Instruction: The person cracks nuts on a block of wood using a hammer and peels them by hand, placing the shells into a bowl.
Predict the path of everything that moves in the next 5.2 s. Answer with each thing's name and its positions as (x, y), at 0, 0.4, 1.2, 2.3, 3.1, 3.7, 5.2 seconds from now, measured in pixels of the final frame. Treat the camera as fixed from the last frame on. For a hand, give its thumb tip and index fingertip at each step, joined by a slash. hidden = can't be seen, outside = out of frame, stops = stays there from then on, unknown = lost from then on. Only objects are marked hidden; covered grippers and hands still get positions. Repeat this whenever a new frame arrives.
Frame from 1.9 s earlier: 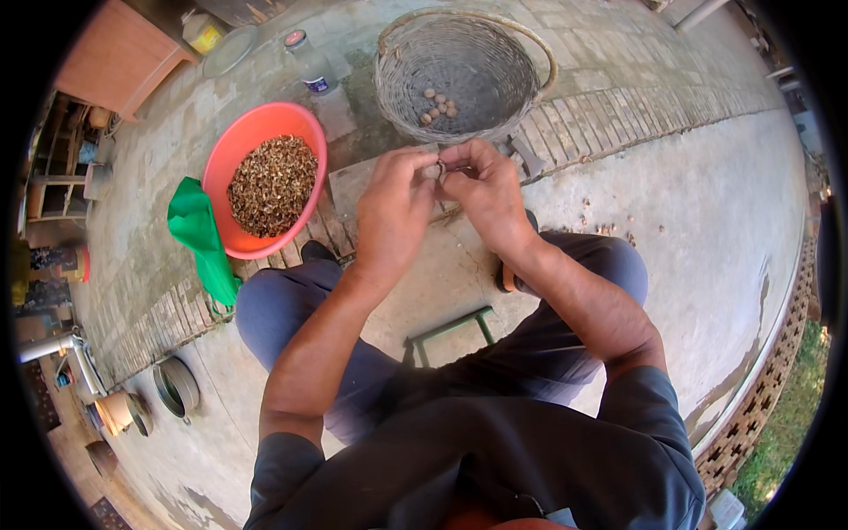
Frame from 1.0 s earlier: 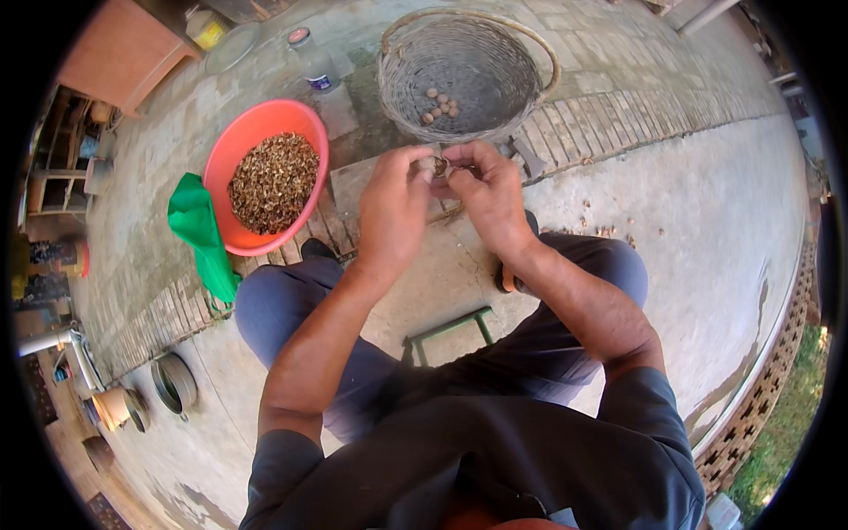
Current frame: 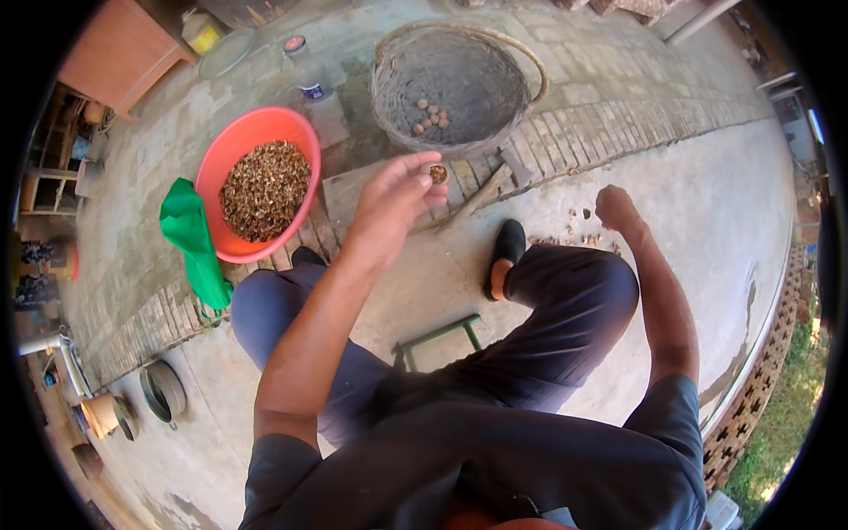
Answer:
cracked walnut: (437, 174) (437, 180) (422, 179) hidden hidden (416, 180) (414, 169)
left hand: (426, 175)/(435, 160) (423, 175)/(433, 165) (420, 183)/(416, 163) (407, 172)/(422, 171) (405, 173)/(419, 173) (400, 167)/(416, 172) (401, 160)/(416, 155)
right hand: (592, 202)/(594, 201) (495, 167)/(484, 153) (435, 174)/(428, 171) (420, 188)/(408, 188) (421, 192)/(410, 177) (422, 190)/(412, 175) (420, 172)/(409, 171)

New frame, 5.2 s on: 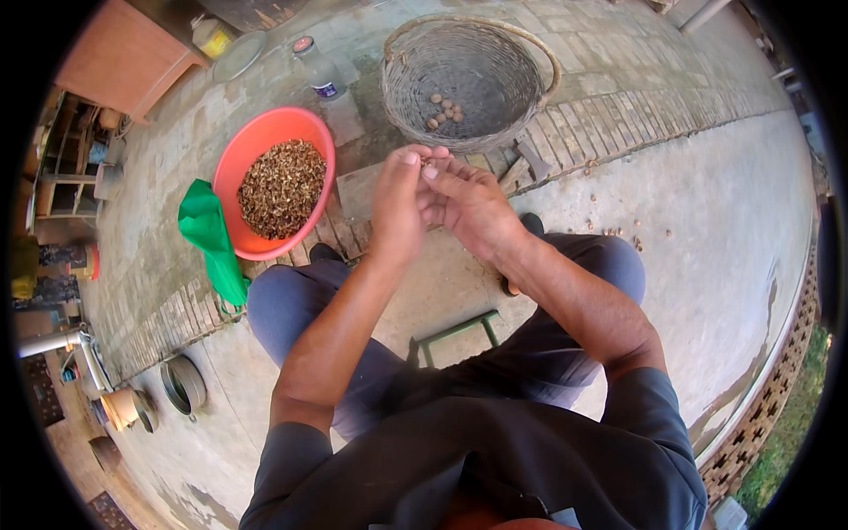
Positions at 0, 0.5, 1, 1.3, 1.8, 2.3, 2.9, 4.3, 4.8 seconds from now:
left hand: (412, 155)/(427, 150) (417, 156)/(435, 157) (420, 158)/(435, 159) (426, 163)/(437, 163) (421, 161)/(435, 163) (420, 160)/(435, 165) (411, 152)/(430, 163) (408, 151)/(434, 163) (414, 155)/(440, 165)
right hand: (431, 166)/(420, 166) (436, 173)/(421, 168) (439, 173)/(422, 166) (441, 174)/(423, 169) (438, 176)/(421, 169) (440, 177)/(419, 163) (436, 178)/(419, 167) (597, 204)/(596, 205) (477, 188)/(463, 153)

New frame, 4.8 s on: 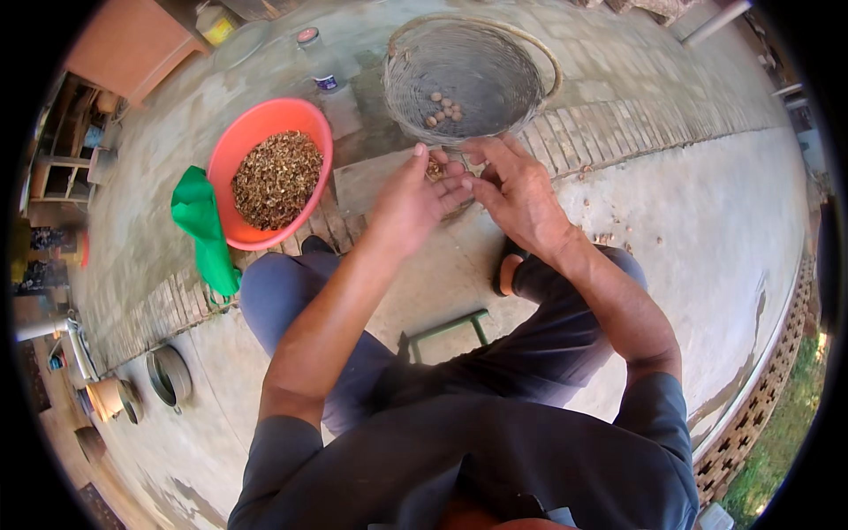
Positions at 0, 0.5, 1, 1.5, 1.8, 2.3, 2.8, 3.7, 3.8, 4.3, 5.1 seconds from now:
left hand: (418, 149)/(442, 161) (423, 155)/(447, 160) (436, 160)/(450, 161) (437, 161)/(448, 168) (435, 161)/(443, 165) (432, 158)/(441, 166) (429, 159)/(443, 162) (426, 162)/(442, 165) (426, 162)/(442, 165) (421, 159)/(438, 162) (433, 163)/(446, 163)
right hand: (478, 185)/(467, 149) (454, 180)/(447, 161) (461, 171)/(455, 159) (458, 171)/(451, 168) (459, 174)/(451, 170) (460, 173)/(452, 164) (456, 173)/(452, 164) (453, 173)/(453, 168) (452, 172)/(452, 167) (450, 181)/(444, 163) (459, 182)/(446, 168)

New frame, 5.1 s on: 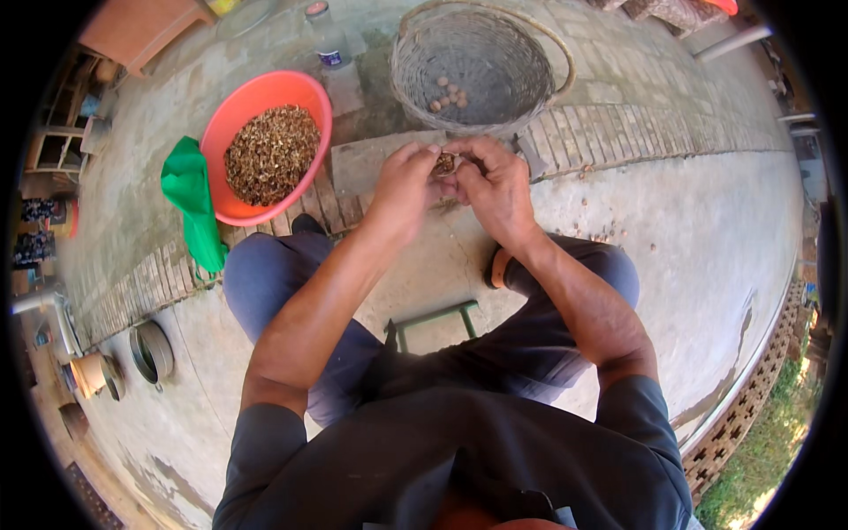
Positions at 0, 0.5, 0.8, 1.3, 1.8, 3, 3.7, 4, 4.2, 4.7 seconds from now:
left hand: (438, 147)/(451, 149) (443, 151)/(454, 157) (439, 152)/(450, 161) (433, 154)/(442, 155) (433, 152)/(443, 154) (417, 147)/(432, 147) (414, 138)/(431, 140) (418, 136)/(436, 141) (430, 139)/(448, 140) (427, 140)/(441, 138)
right hand: (464, 170)/(451, 154) (470, 167)/(458, 153) (463, 167)/(454, 158) (455, 161)/(451, 157) (457, 160)/(451, 154) (450, 155)/(444, 143) (459, 152)/(449, 139) (461, 151)/(450, 138) (463, 151)/(453, 137) (454, 154)/(454, 145)

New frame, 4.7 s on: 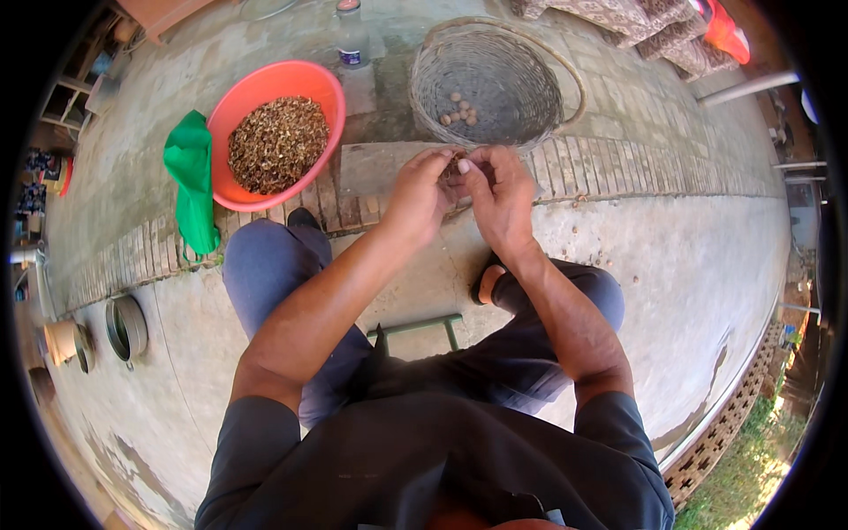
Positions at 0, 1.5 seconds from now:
right hand: (471, 168)/(473, 159) (481, 150)/(471, 149)

